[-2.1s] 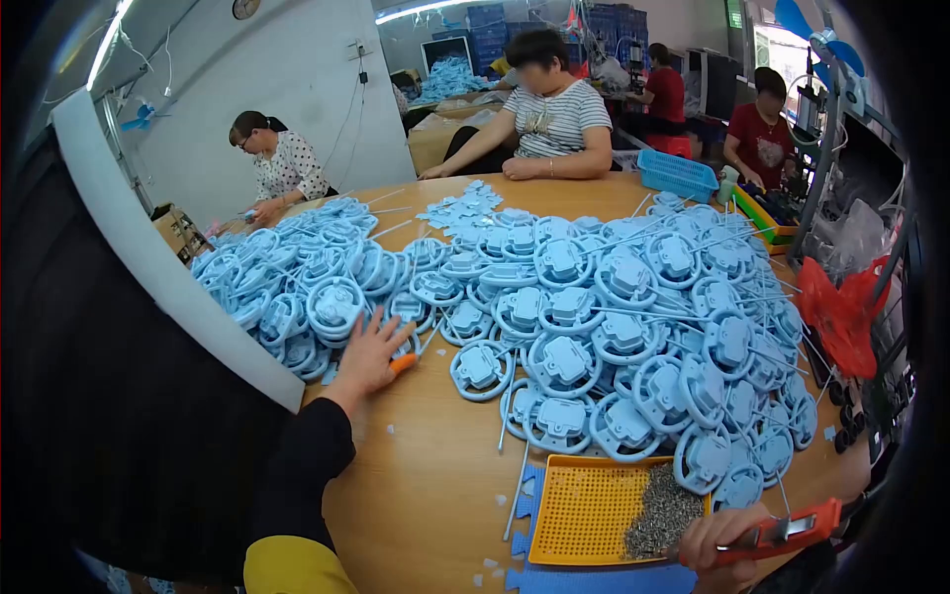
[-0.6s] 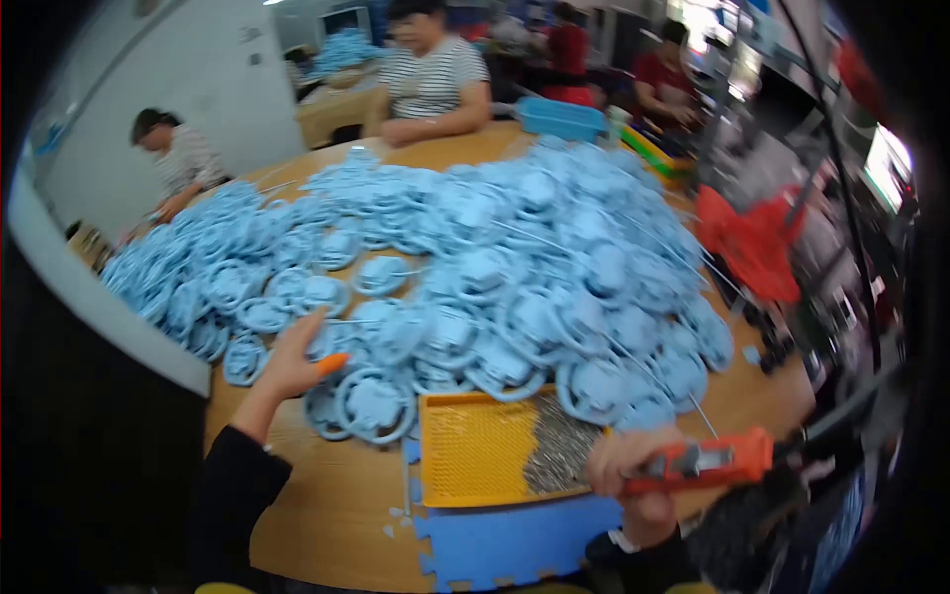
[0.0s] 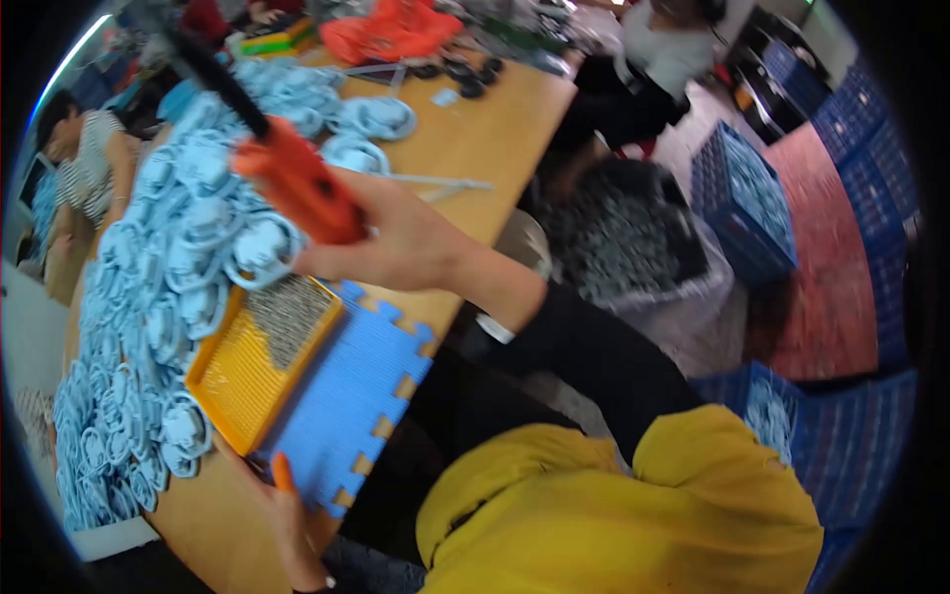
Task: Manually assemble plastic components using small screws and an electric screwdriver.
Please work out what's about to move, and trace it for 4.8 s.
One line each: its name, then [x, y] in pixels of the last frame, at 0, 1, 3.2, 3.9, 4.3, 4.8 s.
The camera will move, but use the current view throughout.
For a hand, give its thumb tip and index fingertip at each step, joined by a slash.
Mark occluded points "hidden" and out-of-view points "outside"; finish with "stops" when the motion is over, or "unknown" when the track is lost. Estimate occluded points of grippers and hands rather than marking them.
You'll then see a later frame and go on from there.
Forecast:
orange electric screwdriver: [297, 186] [387, 111] [294, 126] [376, 111] [334, 101] [351, 72]
left hand: [274, 454]/[222, 430] [368, 577]/[370, 566] [373, 568]/[377, 561] [302, 431]/[261, 436] [295, 431]/[243, 436] [284, 332]/[207, 305]
right hand: [301, 271]/[303, 204] [366, 180]/[355, 130] [281, 190]/[262, 161] [353, 144]/[339, 129] [302, 144]/[294, 129] [313, 111]/[307, 110]

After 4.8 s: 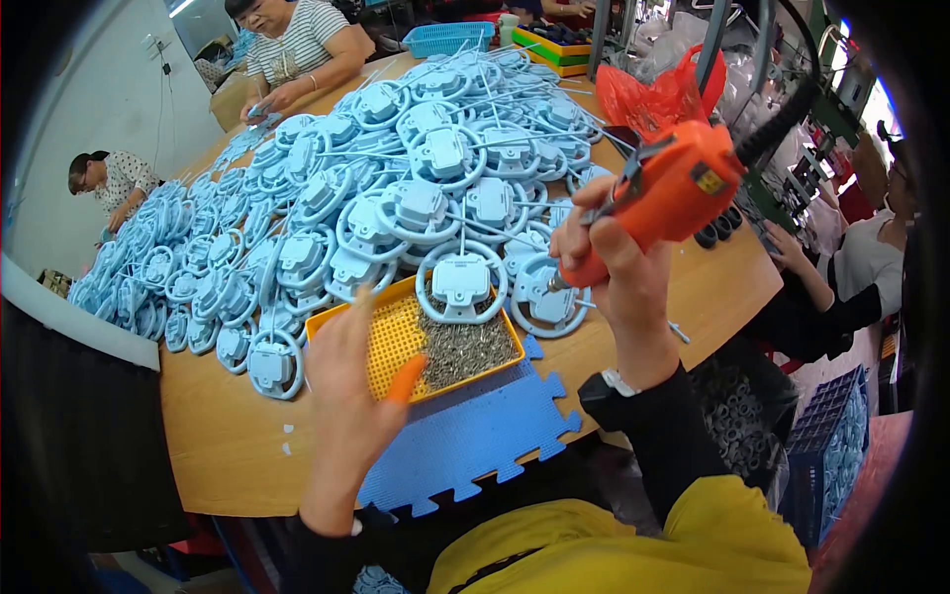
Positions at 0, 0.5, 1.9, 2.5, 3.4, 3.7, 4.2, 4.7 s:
orange electric screwdriver: [653, 200] [660, 195] [427, 226] [652, 214] [407, 229] [372, 247] [390, 325] [357, 399]
light blue toy steering wheel: [462, 282] [418, 231] [327, 459] [394, 470] stops
light blue toy steering wheel: hidden hidden [385, 193] [385, 193] [267, 401] [303, 455] [292, 458] [292, 458]
left hand: [416, 361]/[361, 291] [433, 238]/[416, 166] [339, 499]/[307, 436] [398, 431]/[349, 353] [254, 459]/[211, 418] [287, 489]/[260, 452] [339, 399]/[362, 367] [381, 443]/[365, 431]
right hand: [599, 221]/[583, 195] [603, 216]/[595, 191] [398, 248]/[402, 226] [621, 232]/[610, 211] [358, 265]/[369, 242] [335, 274]/[349, 252] [471, 344]/[367, 283] [439, 457]/[328, 381]

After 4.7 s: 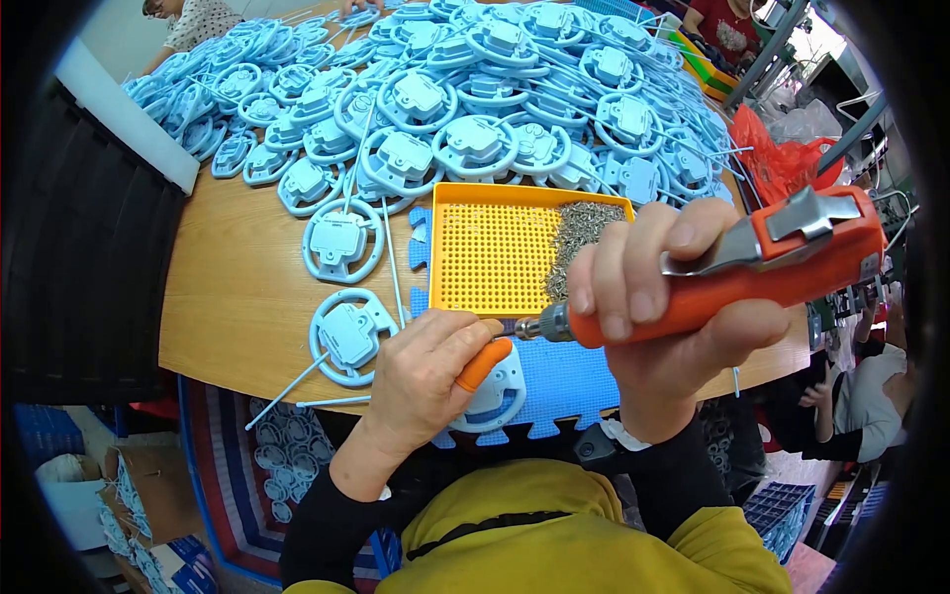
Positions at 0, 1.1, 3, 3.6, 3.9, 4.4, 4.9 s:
orange electric screwdriver: [720, 270] [719, 293] [576, 187] [556, 217] [582, 217] [582, 308] [613, 270]
light blue toy steering wheel: [353, 337] [353, 337] [356, 335] [441, 367] [443, 367] [442, 367] [404, 402]
left hand: [499, 348]/[491, 329] [503, 358]/[495, 329] [374, 387]/[327, 302] [466, 413]/[435, 336] [470, 402]/[426, 313] [474, 395]/[425, 304] [423, 429]/[372, 354]
right hand: [800, 344]/[684, 237] [767, 381]/[639, 276] [546, 230]/[502, 206] [493, 299]/[472, 250] [561, 313]/[502, 233] [508, 417]/[476, 329] [538, 337]/[507, 290]

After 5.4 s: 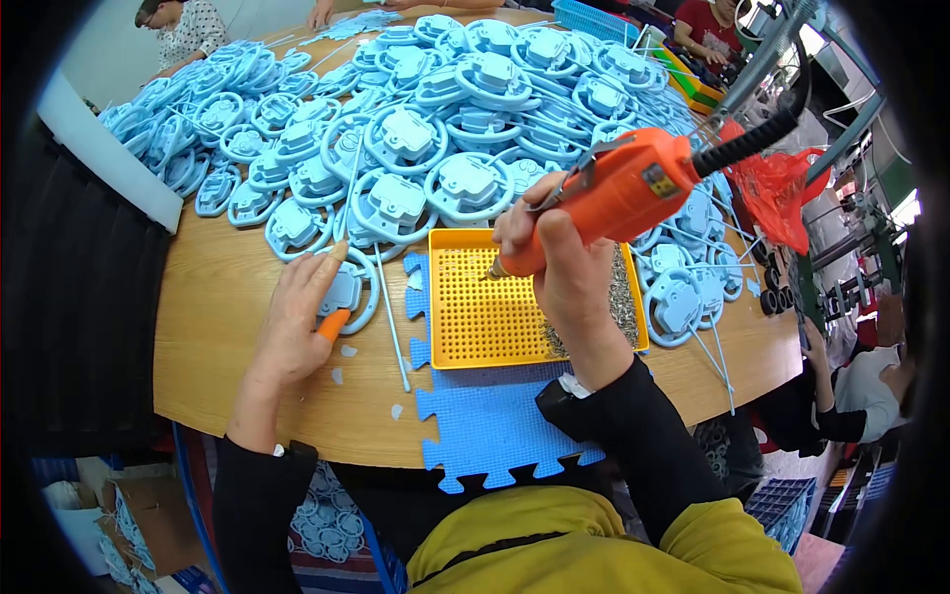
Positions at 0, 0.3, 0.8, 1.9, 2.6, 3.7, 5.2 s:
orange electric screwdriver: [601, 198] [586, 192] [578, 188] [659, 367] [734, 325] [677, 211] [648, 359]
light blue toy steering wheel: [340, 288] [361, 365] [440, 425] [491, 419] hidden hidden hidden
light blue toy steering wheel: [405, 138] [405, 138] [405, 138] [405, 138] [405, 138] [333, 407] [478, 416]
left hand: [341, 314]/[337, 249] [373, 388]/[351, 327] [445, 464]/[439, 397] [510, 436]/[463, 357] [370, 466]/[304, 393] [349, 381]/[319, 342] [491, 439]/[455, 360]
right hand: [550, 211]/[533, 201] [539, 200]/[527, 195] [531, 198]/[527, 197] [584, 446]/[549, 369] [723, 389]/[656, 335] [638, 239]/[594, 212] [649, 410]/[565, 326]

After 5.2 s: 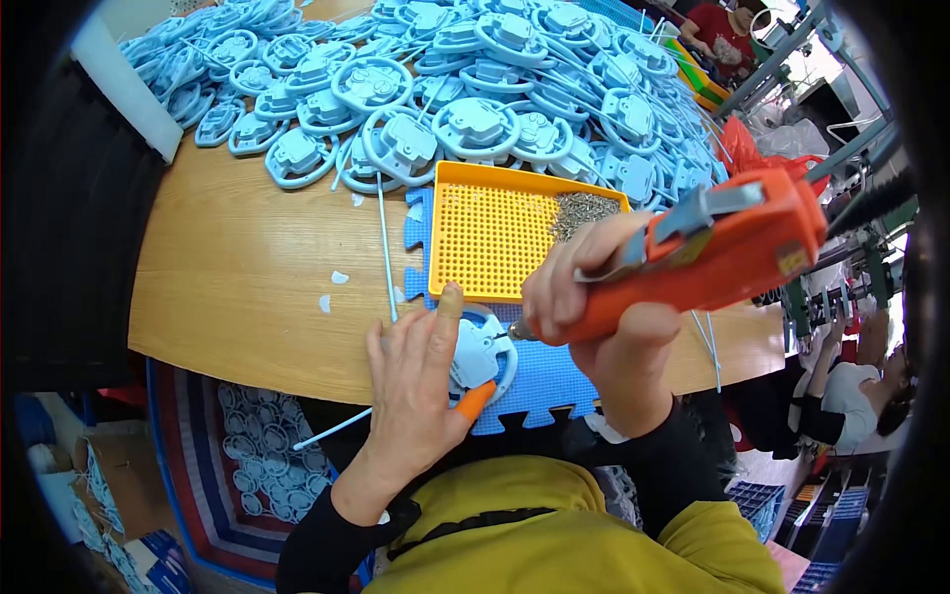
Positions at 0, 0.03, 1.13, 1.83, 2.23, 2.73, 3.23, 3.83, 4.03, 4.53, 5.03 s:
orange electric screwdriver: [683, 260] [679, 270] [669, 192] [661, 130] [649, 132] [731, 157] [683, 272] [727, 278] [736, 254] [736, 212] [715, 199]
light blue toy steering wheel: hidden hidden [247, 328] [247, 328] [247, 328] [247, 328] [247, 328] [247, 328] [267, 343] hidden hidden
light blue toy steering wheel: [371, 85] [371, 85] [371, 85] [123, 196] [486, 389] [491, 367] [493, 363] [429, 394] hidden hidden hidden
light blue toy steering wheel: [477, 126] [477, 126] [477, 126] [477, 126] [477, 126] [477, 126] [477, 126] [477, 126] [477, 126] [477, 126] [416, 132]
left hand: [483, 386]/[456, 287] [483, 386]/[455, 287] [345, 154]/[361, 78] [52, 181]/[78, 104] [501, 376]/[507, 335] [496, 408]/[467, 306] [502, 388]/[481, 289] [449, 407]/[421, 340] [300, 360]/[255, 287] [426, 161]/[426, 86] [421, 174]/[437, 76]
right hand: [693, 303]/[590, 234] [676, 327]/[579, 254] [644, 211]/[597, 191] [619, 124]/[606, 118] [603, 127]/[596, 126] [721, 154]/[657, 123] [633, 344]/[574, 274] [739, 344]/[642, 277] [747, 311]/[662, 243] [729, 236]/[672, 200] [694, 216]/[649, 189]

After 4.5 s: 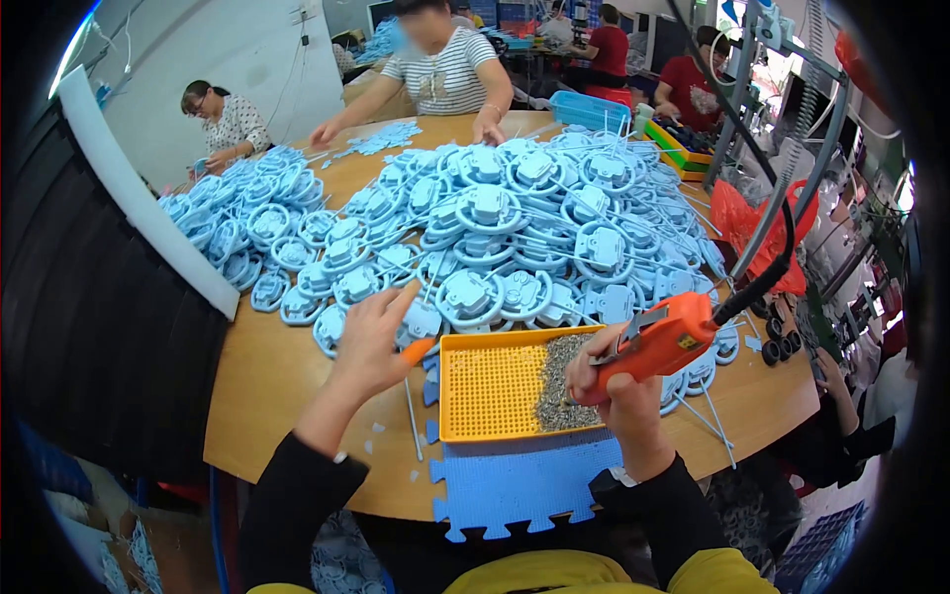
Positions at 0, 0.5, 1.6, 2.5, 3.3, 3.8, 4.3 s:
orange electric screwdriver: [647, 349] [635, 338] [573, 291] [578, 416] [593, 392] [588, 287] [579, 290]
light blue toy steering wheel: [469, 297] [416, 322] [399, 496] [486, 480] [434, 513] hidden hidden
light blue toy steering wheel: [417, 321] [417, 321] [417, 321] [417, 321] [417, 321] [414, 331] [442, 491]
left hand: [427, 342]/[416, 286] [425, 353]/[423, 276] [410, 529]/[393, 480] [515, 494]/[473, 432] [456, 538]/[412, 474] [391, 358]/[429, 320] [475, 534]/[455, 475]
right hand: [625, 381]/[598, 351] [603, 368]/[584, 343] [535, 303]/[540, 291] [569, 463]/[527, 411] [593, 431]/[554, 390] [554, 296]/[555, 282] [545, 300]/[547, 289]

